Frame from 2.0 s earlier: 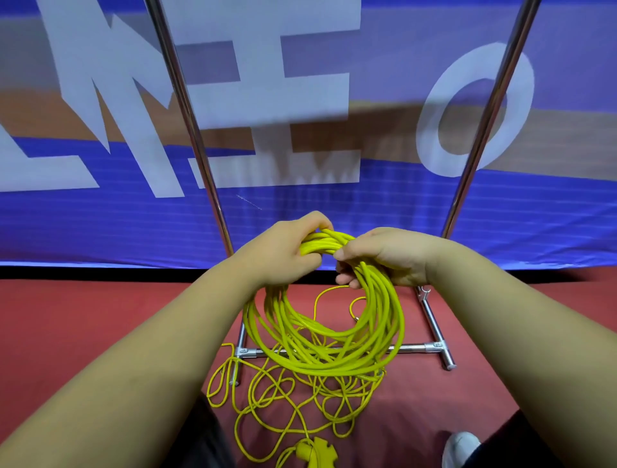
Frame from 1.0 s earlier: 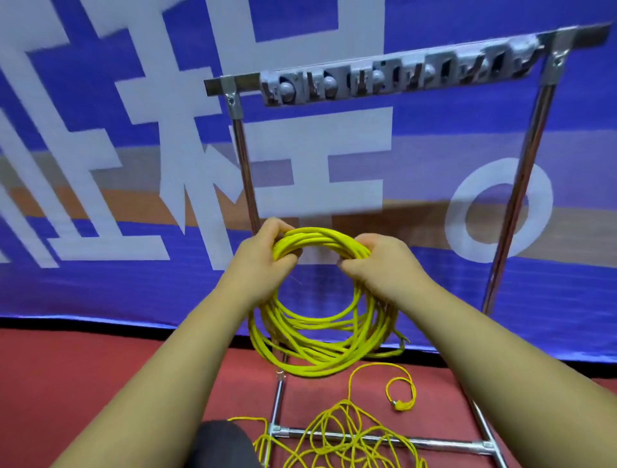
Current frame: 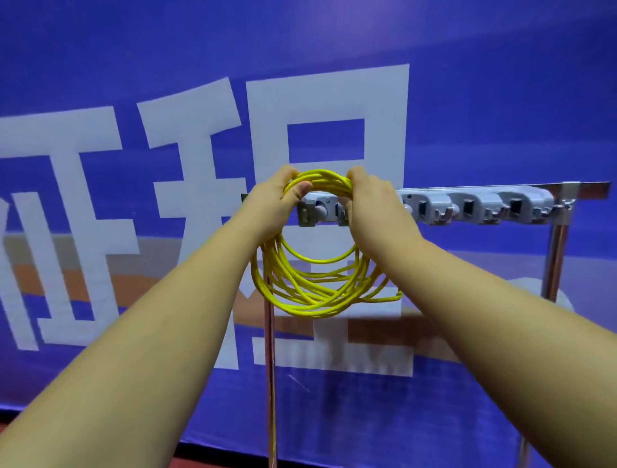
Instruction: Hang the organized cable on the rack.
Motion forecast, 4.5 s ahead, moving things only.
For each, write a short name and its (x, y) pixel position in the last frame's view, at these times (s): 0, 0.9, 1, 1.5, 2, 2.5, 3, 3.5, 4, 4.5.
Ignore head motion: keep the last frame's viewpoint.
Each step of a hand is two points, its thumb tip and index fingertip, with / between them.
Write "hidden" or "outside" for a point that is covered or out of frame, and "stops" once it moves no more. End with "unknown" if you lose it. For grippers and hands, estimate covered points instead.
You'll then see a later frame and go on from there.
coiled yellow cable: (323, 253) (331, 261) (333, 261) (330, 262) (330, 261) (333, 265) (330, 271) (329, 270) (333, 277) (339, 276)
left hand: (307, 181)/(303, 185) (307, 200)/(308, 180) (304, 199)/(306, 180) (295, 201)/(301, 191) (299, 201)/(305, 186) (300, 203)/(300, 189) (297, 217)/(284, 198) (296, 212)/(287, 214) (292, 242)/(286, 254) (309, 314)/(306, 326)
right hand: (348, 198)/(352, 189) (351, 200)/(359, 208) (349, 200)/(347, 190) (360, 180)/(354, 186) (361, 193)/(358, 206) (377, 201)/(377, 204) (396, 214)/(395, 209) (370, 252)/(378, 242) (370, 265)/(379, 264) (373, 334)/(383, 356)

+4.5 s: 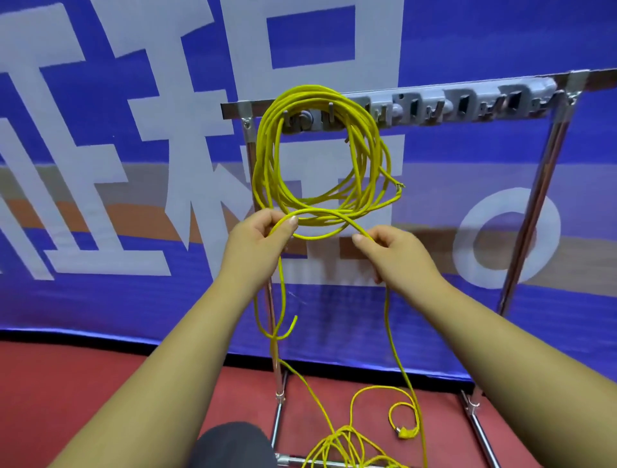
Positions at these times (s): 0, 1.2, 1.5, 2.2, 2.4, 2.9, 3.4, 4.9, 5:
coiled yellow cable: (323, 178) (312, 177) (318, 170) (325, 162) (319, 156) (342, 266) (402, 353) (409, 375) (400, 380)
left hand: (293, 216)/(292, 229) (262, 186)/(252, 201) (268, 166)/(256, 180) (273, 139)/(266, 136) (264, 130)/(260, 128) (295, 229)/(300, 214) (348, 308)/(367, 281) (352, 309)/(357, 313) (350, 312)/(356, 308)
right hand: (357, 236)/(365, 254) (346, 156)/(358, 133) (345, 123)/(353, 92) (340, 108)/(331, 88) (334, 93)/(332, 80) (346, 226)/(345, 221) (394, 315)/(397, 315) (391, 330)/(390, 332) (382, 339)/(379, 338)

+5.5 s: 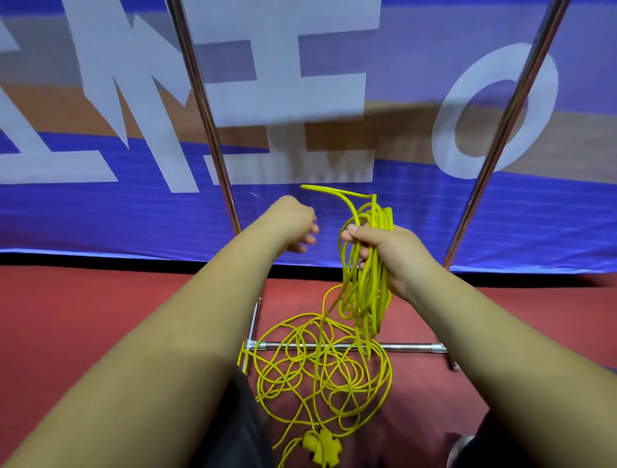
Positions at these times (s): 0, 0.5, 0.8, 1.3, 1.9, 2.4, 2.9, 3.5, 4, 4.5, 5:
coiled yellow cable: (366, 270) (380, 268) (404, 283) (399, 289) (378, 309) (384, 296) (371, 268) (388, 260) (350, 280) (350, 278) (379, 266)
left hand: (309, 210)/(314, 221) (328, 257)/(327, 258) (255, 240)/(255, 235) (340, 263)/(357, 267) (337, 257)/(315, 249) (312, 247)/(316, 245) (296, 262)/(300, 262) (296, 227)/(301, 231) (286, 215)/(294, 212) (281, 211)/(285, 226) (354, 282)/(350, 295)
right hand: (348, 229)/(348, 234) (370, 218)/(371, 222) (390, 230)/(392, 232) (367, 248)/(365, 251) (342, 254)/(350, 272) (356, 244)/(365, 255) (378, 212)/(392, 218) (377, 206)/(389, 215) (327, 246)/(330, 250) (324, 248)/(338, 245) (359, 223)/(368, 224)

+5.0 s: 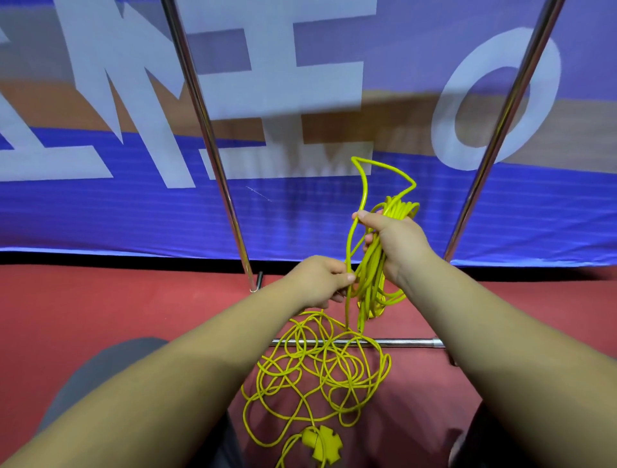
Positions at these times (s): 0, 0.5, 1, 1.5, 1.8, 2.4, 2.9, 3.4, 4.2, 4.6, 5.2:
coiled yellow cable: (378, 259) (387, 270) (388, 269) (377, 269) (361, 268) (367, 275) (352, 283) (334, 276) (340, 276) (350, 270) (386, 285)
left hand: (353, 275)/(348, 289) (280, 265)/(283, 265) (309, 236)/(280, 260) (305, 203)/(320, 206) (314, 237)/(313, 234) (293, 203)/(305, 214) (281, 175)/(276, 155) (311, 217)/(311, 211) (303, 267)/(301, 253) (306, 270)/(315, 267) (307, 191)/(312, 196)
right hand: (356, 214)/(366, 216) (374, 215)/(378, 223) (379, 216)/(382, 229) (361, 223)/(366, 232) (341, 234)/(341, 238) (347, 240)/(344, 244) (334, 248)/(332, 253) (326, 237)/(317, 243) (327, 228)/(335, 243) (339, 226)/(344, 236) (353, 234)/(367, 248)

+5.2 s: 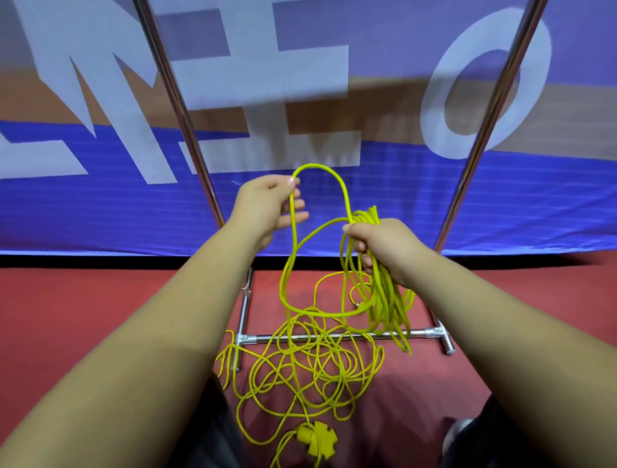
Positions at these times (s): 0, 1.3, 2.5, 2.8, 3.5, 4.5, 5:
coiled yellow cable: (378, 280) (338, 277) (388, 287) (382, 275) (343, 297) (334, 302) (335, 291)
left hand: (293, 184)/(298, 189) (293, 220)/(305, 224) (213, 201)/(223, 196) (220, 245)/(233, 246) (302, 270)/(302, 255) (269, 260)/(264, 251) (269, 250)/(266, 255)
right hand: (342, 228)/(357, 242) (324, 231)/(329, 235) (364, 243)/(371, 248) (363, 227)/(373, 241) (318, 267)/(313, 273) (304, 257)/(313, 271) (319, 244)/(330, 247)

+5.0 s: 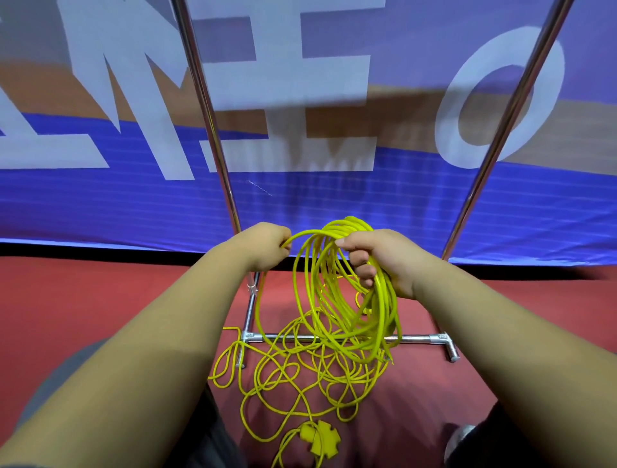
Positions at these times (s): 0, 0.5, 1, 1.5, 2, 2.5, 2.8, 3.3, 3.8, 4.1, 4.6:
coiled yellow cable: (349, 290) (368, 264) (374, 259) (377, 263) (372, 267) (368, 271) (363, 267) (362, 265) (361, 266) (357, 269) (353, 270)
left hand: (285, 247)/(282, 252) (276, 239)/(279, 235) (316, 266)/(311, 278) (293, 277)/(302, 274) (327, 228)/(323, 258) (335, 232)/(341, 241) (333, 238)/(350, 211) (340, 228)/(348, 223) (373, 233)/(348, 223) (364, 244)/(344, 230) (344, 241)/(343, 229)
right hand: (336, 242)/(348, 246) (370, 212)/(379, 219) (384, 202)/(389, 209) (380, 205)/(385, 212) (370, 214)/(373, 221) (385, 208)/(367, 219) (373, 218)/(365, 217) (372, 202)/(358, 216) (379, 202)/(346, 220) (368, 211)/(339, 229) (359, 223)/(343, 224)

